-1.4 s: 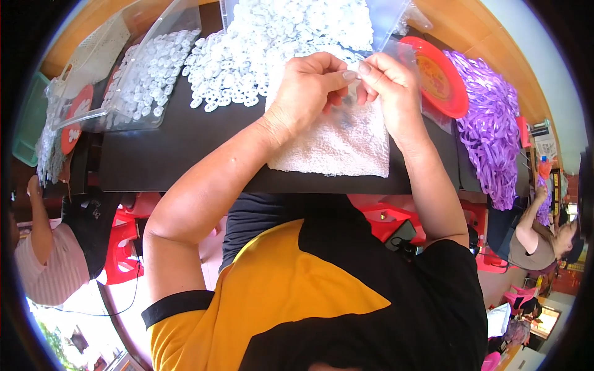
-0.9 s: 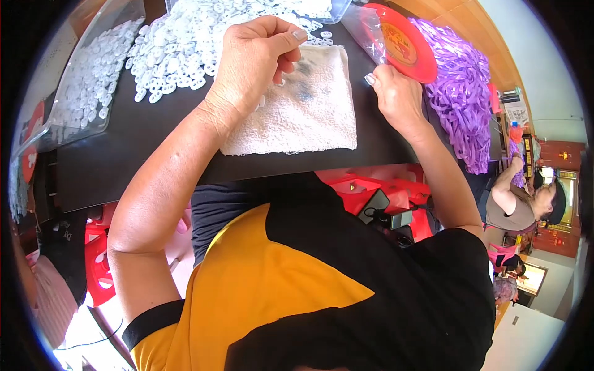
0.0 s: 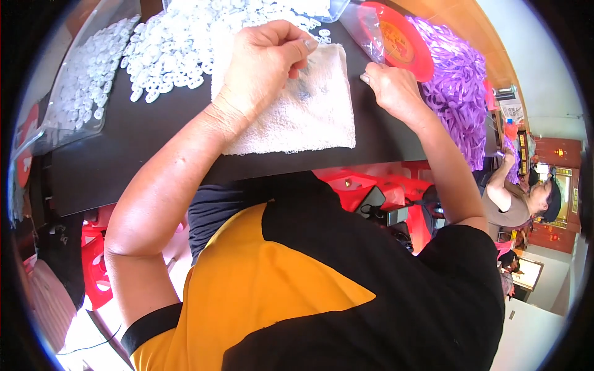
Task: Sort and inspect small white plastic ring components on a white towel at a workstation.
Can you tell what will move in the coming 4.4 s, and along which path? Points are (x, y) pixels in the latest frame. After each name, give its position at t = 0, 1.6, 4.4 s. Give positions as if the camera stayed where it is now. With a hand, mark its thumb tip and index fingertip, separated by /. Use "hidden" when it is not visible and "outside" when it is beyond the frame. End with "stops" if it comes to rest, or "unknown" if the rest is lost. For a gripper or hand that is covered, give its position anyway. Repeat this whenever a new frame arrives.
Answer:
small white plastic ring: (365, 78) (317, 40) hidden
left hand: (312, 44)/(312, 49) (319, 51)/(316, 38) (252, 48)/(251, 43)
right hand: (364, 77)/(375, 79) (333, 36)/(326, 50) (500, 94)/(515, 75)

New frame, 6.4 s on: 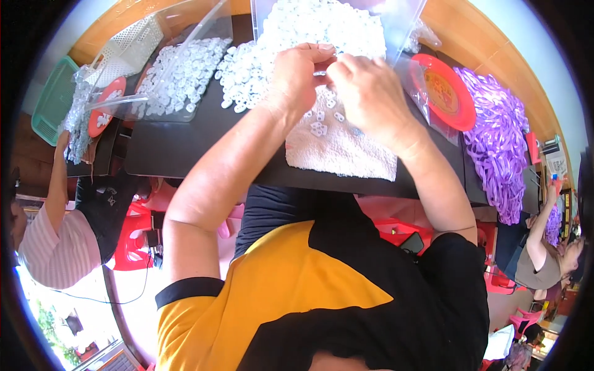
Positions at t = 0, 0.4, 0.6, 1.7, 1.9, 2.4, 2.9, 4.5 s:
small white plastic ring: hidden hidden (342, 69) (355, 73) stops
left hand: (325, 48)/(331, 51) (330, 55)/(331, 57) (333, 56)/(333, 57) (350, 73)/(352, 73) (348, 76)/(350, 75) (348, 74)/(349, 73) (350, 76)/(349, 80) (351, 77)/(350, 83)
right hand: (341, 84)/(339, 79) (323, 90)/(322, 84) (344, 77)/(347, 75) (364, 76)/(365, 72) (361, 78)/(360, 75) (362, 71)/(360, 71) (359, 73)/(357, 74) (358, 69)/(355, 75)

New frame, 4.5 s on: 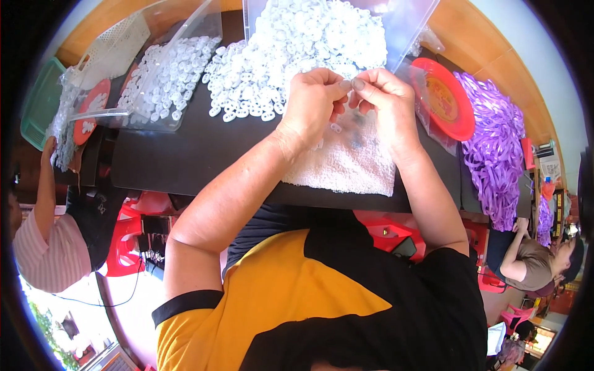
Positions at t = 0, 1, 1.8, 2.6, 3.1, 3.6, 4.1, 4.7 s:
small white plastic ring: hidden hidden hidden hidden hidden (379, 101) (392, 115) (380, 113)
left hand: (350, 85)/(349, 92) (365, 102)/(362, 107) (333, 71)/(332, 76) (333, 71)/(332, 76) (333, 71)/(331, 76) (340, 74)/(338, 79) (341, 79)/(339, 83) (347, 84)/(347, 87)
right hand: (359, 77)/(355, 83) (345, 31)/(337, 25) (364, 34)/(355, 24) (354, 51)/(354, 46) (351, 53)/(349, 49) (377, 100)/(381, 97) (393, 116)/(396, 113) (387, 111)/(386, 107)

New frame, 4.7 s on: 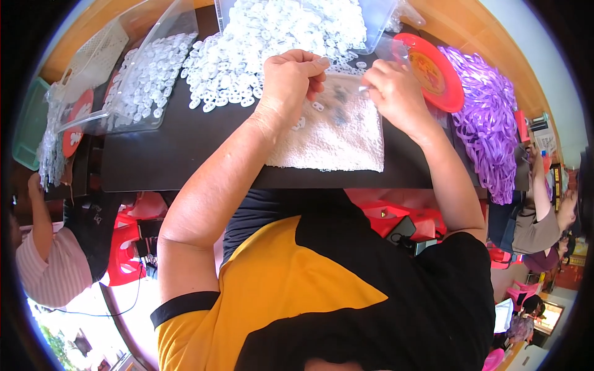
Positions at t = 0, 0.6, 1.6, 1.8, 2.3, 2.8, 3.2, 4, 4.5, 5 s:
small white plastic ring: (363, 89) (345, 56) (339, 59) (339, 59) (339, 60) (340, 62) (339, 62) (335, 66) (337, 59) (378, 79)
right hand: (370, 86)/(369, 83) (349, 54)/(343, 55) (349, 54)/(343, 55) (350, 55)/(344, 56) (350, 57)/(342, 59) (350, 58)/(344, 59) (345, 59)/(342, 65) (337, 63)/(336, 69) (339, 54)/(340, 61) (380, 74)/(383, 81)

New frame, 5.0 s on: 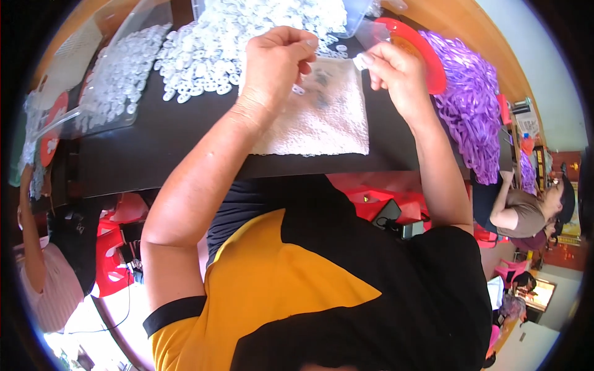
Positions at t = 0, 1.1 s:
small white plastic ring: (360, 62) (377, 96)
left hand: (317, 43)/(316, 44) (322, 58)/(326, 60)
right hand: (363, 57)/(365, 65) (380, 98)/(385, 96)

